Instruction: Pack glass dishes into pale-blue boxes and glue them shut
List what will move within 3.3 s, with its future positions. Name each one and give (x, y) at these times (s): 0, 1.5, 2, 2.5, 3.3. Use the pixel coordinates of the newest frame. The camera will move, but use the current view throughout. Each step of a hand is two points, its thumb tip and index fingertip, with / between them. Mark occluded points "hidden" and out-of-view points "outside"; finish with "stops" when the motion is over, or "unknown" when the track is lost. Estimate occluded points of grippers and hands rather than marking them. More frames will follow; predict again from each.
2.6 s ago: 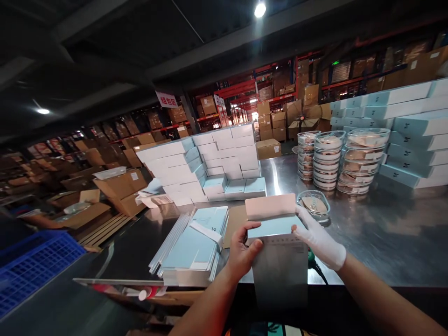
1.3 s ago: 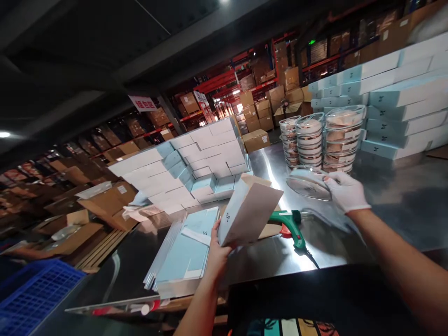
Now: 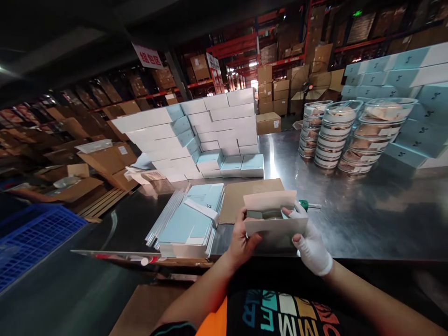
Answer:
green hot glue gun: (303, 205) (287, 211) (295, 210) (298, 207) (298, 207)
pale-blue box: (274, 229) (264, 219) (259, 224) (266, 228) (264, 224)
left hand: (261, 237)/(260, 225) (264, 221)/(253, 209) (246, 215)/(241, 207) (252, 221)/(242, 211) (256, 232)/(249, 206)
right hand: (289, 229)/(282, 208) (285, 220)/(290, 227) (301, 198)/(301, 209) (277, 230)/(278, 205) (282, 222)/(272, 216)

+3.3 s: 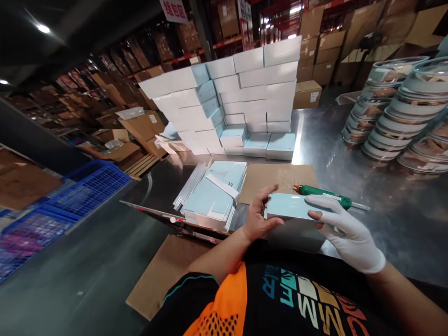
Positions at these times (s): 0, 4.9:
left hand: (283, 226)/(277, 195) (303, 218)/(289, 195)

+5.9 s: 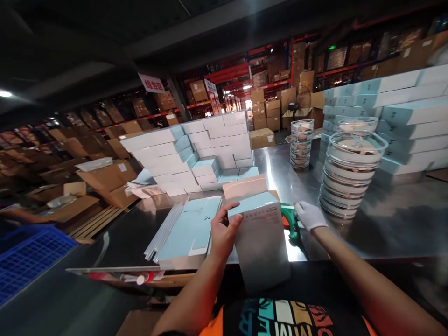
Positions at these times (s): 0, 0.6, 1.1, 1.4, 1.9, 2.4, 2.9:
pale-blue box: (259, 238) (271, 242) (273, 247) (240, 180) (256, 201) (257, 202) (285, 164)
lidded glass dish: (357, 146) (357, 146) (357, 146) (349, 147) (352, 130) hidden hidden
lidded glass dish: (354, 161) (354, 161) (354, 161) (354, 161) (350, 148) hidden hidden
left hand: (241, 213)/(238, 205) (257, 225)/(251, 213) (268, 242)/(268, 219) (229, 203)/(204, 180) (245, 224)/(229, 206) (246, 225)/(230, 209) (271, 186)/(284, 187)

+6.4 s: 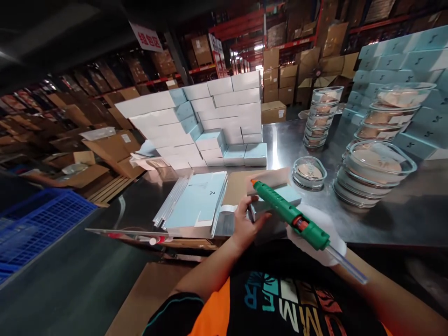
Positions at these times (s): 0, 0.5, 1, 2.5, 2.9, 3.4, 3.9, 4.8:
green hot glue gun: (290, 215) hidden hidden (320, 194) stops
pale-blue box: (274, 207) (270, 210) (267, 211) (273, 206) (282, 192) (236, 146) stops
pale-blue box: (198, 200) (198, 200) (198, 200) (198, 200) (198, 200) (198, 200) (209, 196) (316, 230)
left hand: (268, 213)/(257, 200) (263, 209)/(252, 197) (255, 205)/(246, 195) (259, 221)/(245, 187) (271, 209)/(269, 205) (231, 144)/(232, 149) (201, 199)/(190, 194) (270, 221)/(262, 190)

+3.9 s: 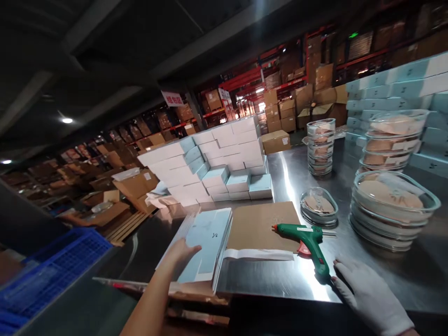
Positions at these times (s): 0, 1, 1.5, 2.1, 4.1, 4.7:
green hot glue gun: (307, 241) (307, 241) (307, 241) (307, 241) (308, 253) (306, 249)
pale-blue box: (204, 244) outside (267, 280) (252, 284) (240, 318) (261, 280)
left hand: (201, 241)/(191, 236) (263, 283)/(260, 234) (263, 277)/(224, 227) (255, 287)/(241, 255) (240, 246)/(240, 229) (257, 269)/(258, 251)

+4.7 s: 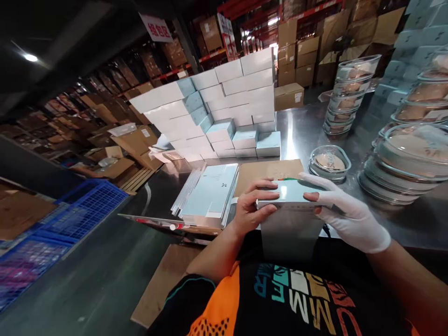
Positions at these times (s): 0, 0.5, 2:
pale-blue box: (289, 215) (281, 217) (300, 208)
lidded glass dish: (329, 162) (329, 162) (297, 198)
left hand: (278, 208)/(277, 196) (264, 209)/(268, 176) (280, 231)/(269, 207)
right hand: (314, 208)/(304, 198) (311, 170)/(307, 155) (334, 184)/(328, 162)

